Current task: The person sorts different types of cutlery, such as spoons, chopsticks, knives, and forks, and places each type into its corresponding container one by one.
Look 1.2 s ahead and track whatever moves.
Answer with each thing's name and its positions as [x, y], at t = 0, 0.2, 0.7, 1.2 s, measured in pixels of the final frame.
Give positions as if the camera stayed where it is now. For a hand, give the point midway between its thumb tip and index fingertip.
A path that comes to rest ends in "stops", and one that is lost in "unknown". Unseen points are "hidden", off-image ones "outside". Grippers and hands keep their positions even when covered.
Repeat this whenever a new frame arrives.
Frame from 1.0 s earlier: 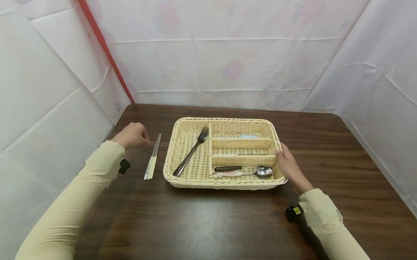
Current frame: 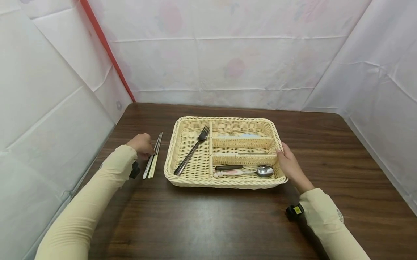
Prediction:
white-handled metal chopstick: [152, 156] [151, 156] [149, 154] [152, 135]
left hand: [143, 153] [145, 153] [145, 153] [145, 136]

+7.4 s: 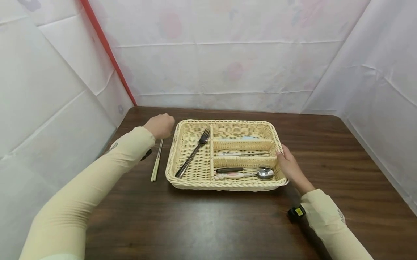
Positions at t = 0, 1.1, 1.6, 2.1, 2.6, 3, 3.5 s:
cream-handled metal chopstick: [156, 159] [156, 159] [154, 158] [152, 156] [151, 139] [160, 125] [187, 121]
left hand: [163, 130] [151, 152] [149, 154] [149, 153] [146, 139] [154, 127] [175, 124]

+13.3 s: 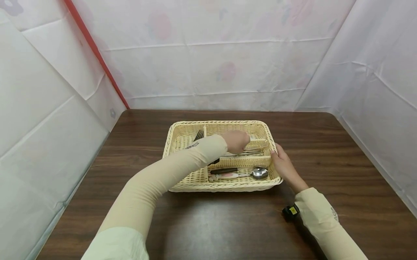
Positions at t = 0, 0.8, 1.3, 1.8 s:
left hand: [237, 148] [235, 153] stops

